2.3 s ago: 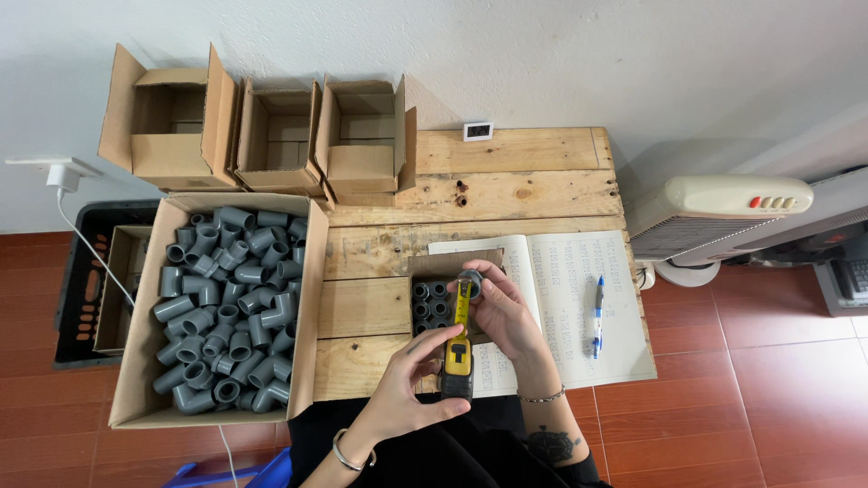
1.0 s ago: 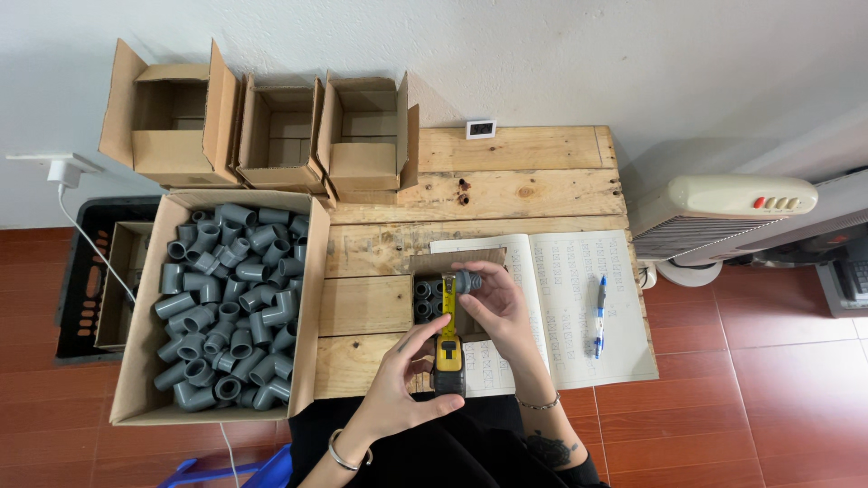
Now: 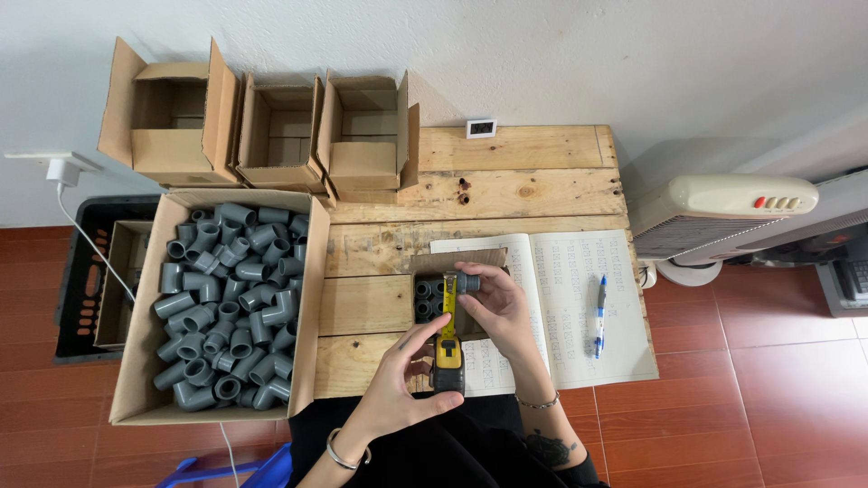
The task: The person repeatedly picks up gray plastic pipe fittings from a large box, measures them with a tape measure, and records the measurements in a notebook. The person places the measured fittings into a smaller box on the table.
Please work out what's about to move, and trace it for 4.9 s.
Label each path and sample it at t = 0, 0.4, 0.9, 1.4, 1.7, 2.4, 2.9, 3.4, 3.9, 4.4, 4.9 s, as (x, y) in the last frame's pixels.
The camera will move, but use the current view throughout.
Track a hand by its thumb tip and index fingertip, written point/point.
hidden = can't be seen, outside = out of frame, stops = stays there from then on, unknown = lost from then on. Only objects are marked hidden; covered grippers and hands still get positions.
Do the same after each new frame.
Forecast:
yellow and black tape measure: (448, 361) (448, 361) (445, 364) (440, 362) (440, 362) (441, 362) (428, 356) (365, 301) stops
gray plastic pipe fitting: (467, 282) (465, 282) (466, 279) (460, 283) (461, 283) (460, 283) (458, 284) (465, 277) (464, 281) (462, 304) (463, 316)
left hand: (461, 394)/(452, 318) (461, 395)/(451, 318) (460, 399)/(451, 320) (455, 393)/(444, 317) (454, 394)/(445, 318) (454, 393)/(446, 318) (443, 389)/(434, 313) (385, 311)/(357, 271) (415, 322)/(407, 302) (437, 345)/(417, 297) (437, 347)/(416, 296)
right hand: (460, 298)/(465, 272) (461, 298)/(469, 274) (462, 293)/(466, 253) (452, 296)/(459, 259) (452, 296)/(457, 262) (453, 296)/(457, 262) (454, 295)/(454, 268) (470, 282)/(474, 265) (476, 284)/(468, 267) (469, 306)/(456, 292) (459, 319)/(467, 314)

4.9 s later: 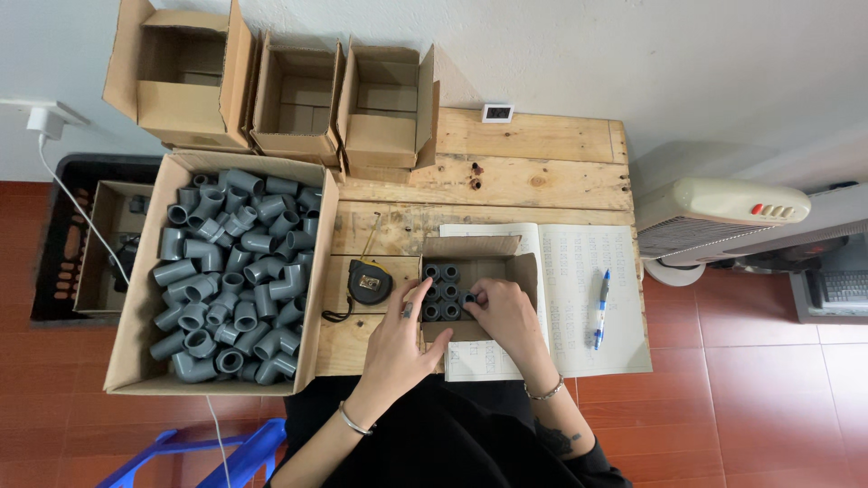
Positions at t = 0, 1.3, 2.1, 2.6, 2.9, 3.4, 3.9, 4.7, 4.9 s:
blue and white pen: (601, 309) (606, 291) (673, 329) (663, 329) (662, 329) (653, 333) (592, 309) stops
left hand: (449, 332)/(430, 279) (453, 328)/(433, 277) (456, 324)/(435, 275) (455, 323)/(436, 274) (456, 323)/(437, 274) (456, 323)/(435, 274) (456, 325)/(436, 274) (413, 330)/(404, 285) (299, 268)/(297, 244)
right hand: (466, 305)/(474, 301) (590, 287)/(595, 287) (650, 312)/(648, 300) (632, 308)/(632, 318) (632, 307)/(629, 316) (625, 305)/(631, 307) (623, 297)/(604, 283) (500, 296)/(486, 289) (466, 296)/(452, 292)

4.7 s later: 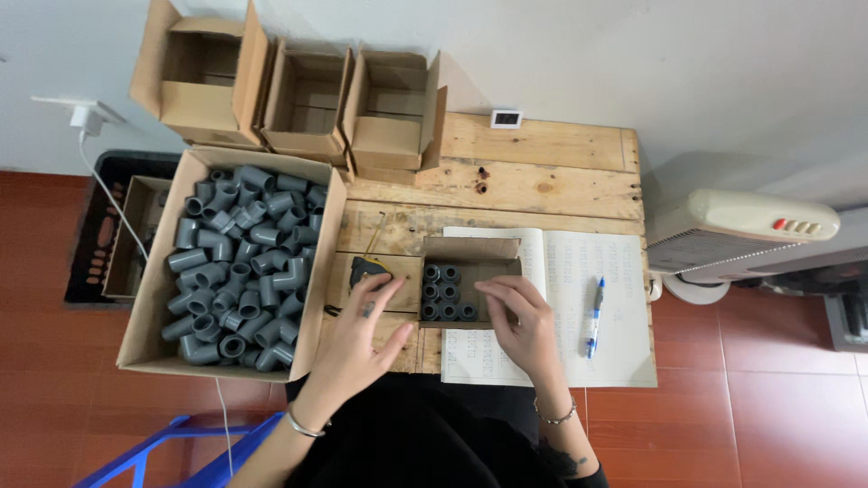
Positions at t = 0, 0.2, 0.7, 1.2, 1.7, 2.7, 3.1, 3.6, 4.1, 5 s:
yellow and black tape measure: (368, 275) (368, 275) (368, 275) (368, 275) (374, 279) (449, 338) stops
gray plastic pipe fitting: hidden hidden (255, 207) (427, 285) (458, 264) (471, 265) stops
left hand: (406, 322)/(399, 278) (302, 258)/(301, 235) (268, 217)/(262, 200) (423, 291)/(416, 272) (399, 293)/(371, 256) (457, 365)/(461, 309) (457, 367)/(460, 309) (457, 366)/(460, 309) (457, 366)/(460, 309) (463, 372)/(462, 308)
right hand: (493, 293)/(480, 286) (460, 292)/(445, 287) (459, 288)/(444, 281) (420, 295)/(418, 267) (451, 276)/(455, 250) (470, 278)/(473, 254) (471, 279)/(471, 254) (473, 278)/(472, 255) (473, 278)/(472, 255) (480, 280)/(475, 252)

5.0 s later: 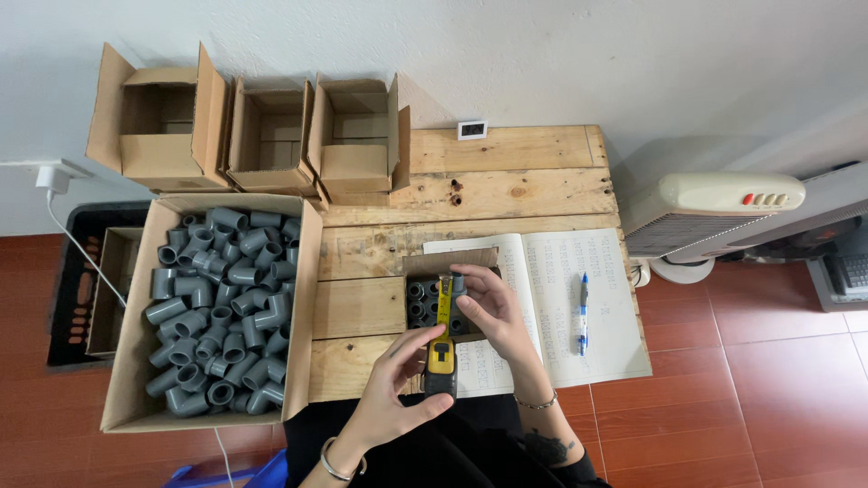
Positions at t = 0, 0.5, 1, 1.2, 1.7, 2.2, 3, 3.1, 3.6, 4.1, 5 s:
right hand: (460, 299)/(452, 270) (459, 294)/(450, 268) (459, 294)/(450, 268) (459, 294)/(451, 269) (461, 295)/(456, 271) (480, 284)/(464, 266) (478, 285)/(460, 273) (478, 285)/(461, 272) (477, 287)/(461, 271) (477, 286)/(462, 272) (458, 292)/(461, 266)

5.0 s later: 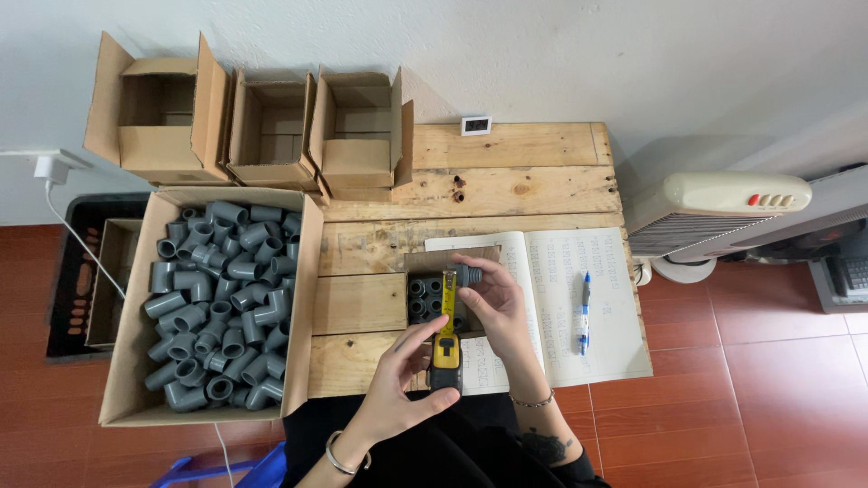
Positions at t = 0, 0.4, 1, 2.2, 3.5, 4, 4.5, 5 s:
yellow and black tape measure: (446, 361) (445, 360) (445, 359) (435, 359) (438, 359) (426, 359) (361, 296) (358, 294)
left hand: (457, 388)/(448, 318) (457, 387)/(447, 316) (458, 385)/(447, 317) (447, 386)/(438, 320) (450, 383)/(441, 319) (438, 383)/(428, 316) (381, 303)/(355, 270) (402, 304)/(391, 280)
right hand: (460, 289)/(463, 263) (457, 292)/(461, 266) (457, 293)/(462, 267) (449, 294)/(447, 270) (453, 292)/(447, 271) (446, 293)/(450, 272) (458, 284)/(456, 261) (460, 289)/(459, 269)

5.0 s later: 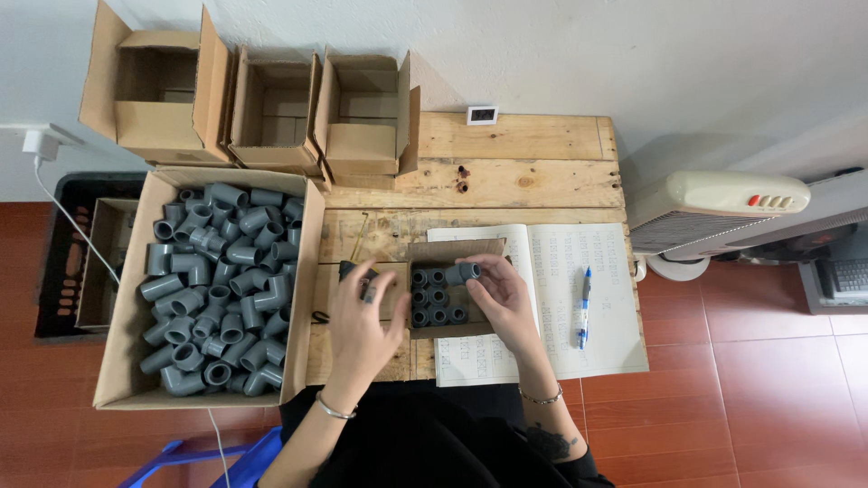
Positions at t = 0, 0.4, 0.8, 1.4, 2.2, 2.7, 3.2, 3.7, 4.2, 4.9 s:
blue and white pen: (585, 308) (585, 308) (585, 308) (585, 308) (664, 330) (664, 327) (658, 326) (669, 332) (585, 305) (597, 307)
gray plastic pipe fitting: (461, 274) (476, 281) (459, 295) stops
left hand: (407, 294)/(396, 269) (433, 331)/(421, 290) (432, 330)/(424, 291) (435, 330)/(427, 291) (440, 331)/(433, 289) stops
right hand: (466, 280)/(466, 261) (471, 290)/(465, 274) (463, 304)/(455, 288) (486, 286)/(476, 270) (647, 317)/(652, 300) (631, 310)/(631, 313) (626, 310)/(625, 316) (635, 309)/(635, 311) (601, 292)/(588, 281) (620, 294)/(607, 283)

